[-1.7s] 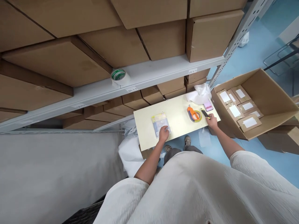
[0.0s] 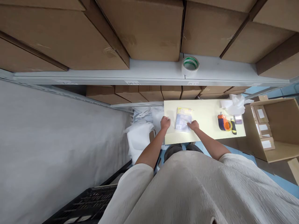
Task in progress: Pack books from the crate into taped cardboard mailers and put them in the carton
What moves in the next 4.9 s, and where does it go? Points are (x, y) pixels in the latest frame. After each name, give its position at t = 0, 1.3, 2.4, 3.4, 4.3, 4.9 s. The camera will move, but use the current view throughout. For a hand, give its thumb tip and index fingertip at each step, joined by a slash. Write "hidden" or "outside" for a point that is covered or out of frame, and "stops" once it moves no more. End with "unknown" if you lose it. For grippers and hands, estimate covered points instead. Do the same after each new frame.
book in bubble wrap: (184, 119) (174, 112) (178, 113) stops
left hand: (169, 120)/(168, 119) (176, 123)/(173, 116) (185, 141)/(180, 133) outside outside outside
right hand: (188, 124)/(191, 124) (180, 115)/(180, 114) (190, 130)/(188, 129) outside outside outside

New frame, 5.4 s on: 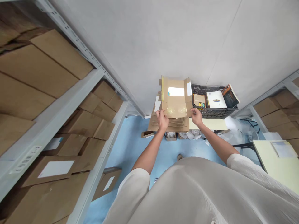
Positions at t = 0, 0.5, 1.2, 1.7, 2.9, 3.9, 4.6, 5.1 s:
cardboard mailer box with white labels: (176, 98) (232, 102) outside outside (294, 161) outside outside outside
left hand: (165, 117)/(166, 110) (209, 114)/(212, 109) (262, 147)/(268, 146) (270, 150)/(276, 151) (264, 153)/(265, 149) (271, 145)/(274, 142) outside outside
right hand: (192, 115)/(190, 111) (236, 127)/(234, 122) (287, 179)/(286, 175) (284, 183)/(284, 180) (293, 172)/(291, 169) outside outside outside

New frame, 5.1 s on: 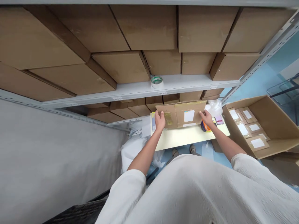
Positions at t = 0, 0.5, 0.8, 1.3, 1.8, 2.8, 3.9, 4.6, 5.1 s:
cardboard mailer box with white labels: (181, 115) (178, 117) (178, 118) (178, 118) (179, 119) (181, 121) (183, 123) stops
right hand: (199, 112)/(202, 115) (195, 110)/(193, 115) (190, 114)/(192, 114) (190, 115)/(188, 105) (191, 112)/(189, 110) (192, 120)/(190, 114) (194, 122)/(192, 117) (197, 122)/(196, 119) (202, 129)/(204, 127)

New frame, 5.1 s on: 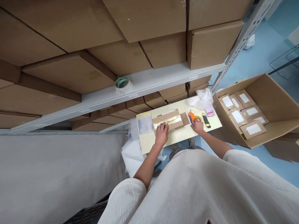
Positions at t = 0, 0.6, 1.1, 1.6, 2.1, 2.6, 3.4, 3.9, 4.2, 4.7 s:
orange and blue tape dispenser: (194, 119) (189, 109) (167, 118) (167, 119) (170, 118) (172, 117) (167, 121) (162, 123) stops
left hand: (167, 130)/(168, 123) (166, 130)/(168, 123) (165, 131)/(167, 125) (165, 131)/(167, 125) (164, 130)/(167, 125) (160, 124)/(160, 121) (160, 123)/(154, 123) (155, 125)/(150, 125) (151, 126)/(146, 127) unknown
right hand: (191, 125)/(194, 122) (193, 111)/(191, 109) (173, 116)/(172, 114) (174, 125)/(174, 117) (178, 123)/(178, 116) (179, 122)/(179, 115) (176, 124)/(174, 117) (174, 125)/(170, 120) stops

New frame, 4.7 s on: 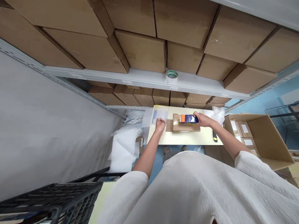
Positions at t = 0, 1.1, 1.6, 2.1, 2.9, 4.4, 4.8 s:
orange and blue tape dispenser: (189, 119) (183, 117) (185, 117) (189, 118) (218, 119) (209, 124) (213, 124)
right hand: (197, 124)/(195, 118) (194, 123)/(193, 117) (193, 123)/(192, 116) (193, 123)/(191, 118) (220, 126)/(218, 122) (205, 129)/(205, 123) (207, 129)/(210, 128)

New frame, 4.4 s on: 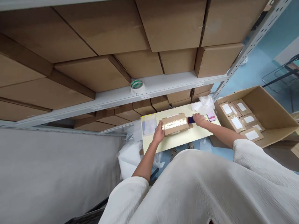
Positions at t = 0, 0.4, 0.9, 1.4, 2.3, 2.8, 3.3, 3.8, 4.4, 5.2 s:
cardboard mailer box with white labels: (175, 124) (175, 125) (176, 125) (174, 125) (171, 120) (172, 122) (172, 121) (171, 121) (169, 121) (168, 122)
orange and blue tape dispenser: (192, 119) (197, 117) (199, 120) stops
left hand: (164, 130)/(161, 120) (164, 129)/(161, 120) (164, 129)/(162, 121) (167, 126)/(162, 119) (160, 119)/(157, 114) (165, 130)/(162, 128) (161, 122)/(157, 120) (153, 125)/(153, 123) (163, 128)/(164, 125) (156, 127)/(156, 123)
right hand: (195, 123)/(194, 118) (196, 123)/(200, 120) (198, 126)/(200, 122) (184, 120)/(187, 114) (183, 110)/(186, 106) (185, 122)/(187, 119) (183, 117)/(186, 112) (190, 115)/(187, 114) (181, 118)/(179, 115) (180, 126)/(177, 111)

